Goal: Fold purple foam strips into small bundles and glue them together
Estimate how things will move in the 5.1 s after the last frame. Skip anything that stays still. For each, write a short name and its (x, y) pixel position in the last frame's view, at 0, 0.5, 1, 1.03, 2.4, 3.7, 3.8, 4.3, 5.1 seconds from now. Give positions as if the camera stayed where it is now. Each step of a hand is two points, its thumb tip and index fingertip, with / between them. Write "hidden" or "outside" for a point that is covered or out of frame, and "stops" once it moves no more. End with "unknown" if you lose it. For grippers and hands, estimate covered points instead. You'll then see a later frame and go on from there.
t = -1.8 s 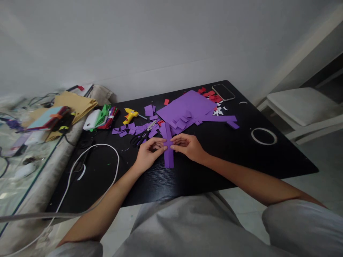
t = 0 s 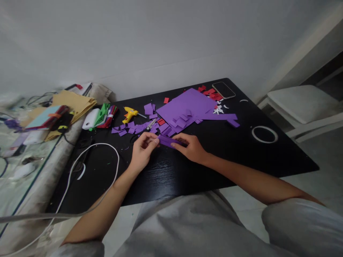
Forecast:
bundle of purple foam strips: (168, 142) (164, 142) (164, 142) (164, 142) (164, 139) (166, 137) (166, 137) (166, 137) (176, 155)
left hand: (159, 140)/(158, 138) (155, 135)/(155, 137) (154, 135)/(155, 137) (154, 135)/(155, 137) (153, 134)/(152, 136) (158, 136)/(156, 140) (158, 136)/(156, 141) (154, 137)/(154, 139) (166, 149)/(164, 150)
right hand: (172, 144)/(169, 141) (170, 144)/(170, 143) (172, 141)/(171, 144) (172, 141)/(171, 144) (172, 138)/(173, 143) (173, 135)/(176, 141) (174, 134)/(177, 141) (173, 135)/(176, 142) (168, 149)/(167, 153)

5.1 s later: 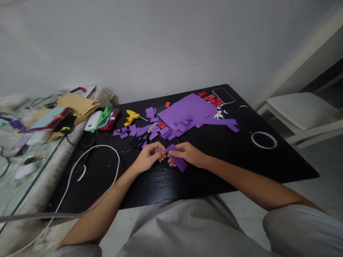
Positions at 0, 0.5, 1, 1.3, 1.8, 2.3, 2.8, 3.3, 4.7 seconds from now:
bundle of purple foam strips: (177, 158) (177, 158) (178, 158) (177, 158) (176, 157) (175, 157) (175, 157) (176, 157) (177, 165)

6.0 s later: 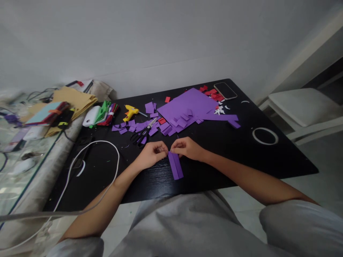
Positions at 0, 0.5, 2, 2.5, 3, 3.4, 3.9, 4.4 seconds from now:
bundle of purple foam strips: (175, 165) (177, 165) (174, 163) (172, 161) (172, 157) (171, 153) (170, 153) (170, 157)
left hand: (165, 154)/(167, 154) (164, 155)/(165, 154) (165, 152)/(166, 152) (163, 147)/(161, 150) (165, 143)/(162, 149) (165, 144)/(167, 140) (165, 147)/(169, 142) (163, 150)/(173, 146)
right hand: (171, 151)/(171, 152) (172, 151)/(172, 151) (170, 150)/(171, 150) (170, 148)/(170, 148) (171, 143)/(171, 145) (174, 144)/(171, 140) (172, 148)/(169, 139) (171, 147)/(170, 142)

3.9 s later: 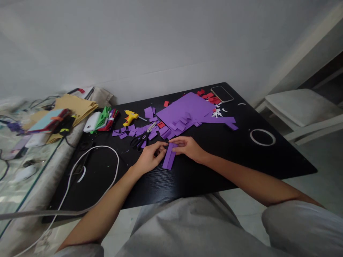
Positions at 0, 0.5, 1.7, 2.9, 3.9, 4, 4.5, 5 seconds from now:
bundle of purple foam strips: (170, 156) (170, 160) (169, 156) (167, 148) stops

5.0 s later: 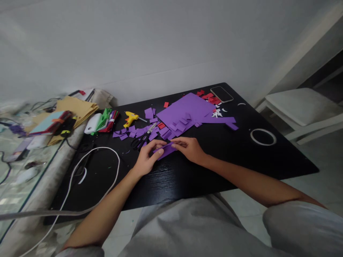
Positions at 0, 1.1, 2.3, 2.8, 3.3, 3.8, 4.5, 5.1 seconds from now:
bundle of purple foam strips: (166, 150) (165, 165) (172, 158) (173, 159) (176, 161) (177, 163) (173, 163) (173, 164)
left hand: (163, 150)/(166, 144) (168, 158)/(173, 156) (169, 149)/(166, 150) (168, 149)/(167, 151) (167, 152)/(168, 154) (166, 154)/(168, 156) (166, 150)/(165, 153) (168, 151)/(167, 154)
right hand: (172, 146)/(169, 141) (172, 154)/(169, 153) (172, 148)/(172, 149) (170, 150)/(172, 152) (171, 151)/(173, 154) (171, 152)/(175, 155) (172, 151)/(171, 150) (172, 155)/(169, 150)

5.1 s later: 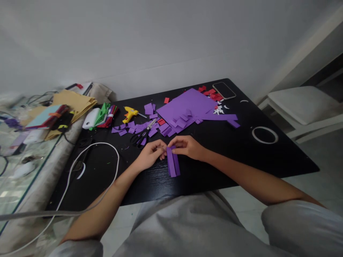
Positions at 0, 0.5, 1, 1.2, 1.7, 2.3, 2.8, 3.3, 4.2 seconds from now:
left hand: (168, 148)/(166, 151) (166, 156)/(173, 148) (167, 156)/(170, 152) (166, 154)/(169, 151) (164, 152)/(169, 150) (165, 152)/(169, 149) (166, 151)/(167, 149) (167, 150)/(167, 150) (166, 152)/(170, 147)

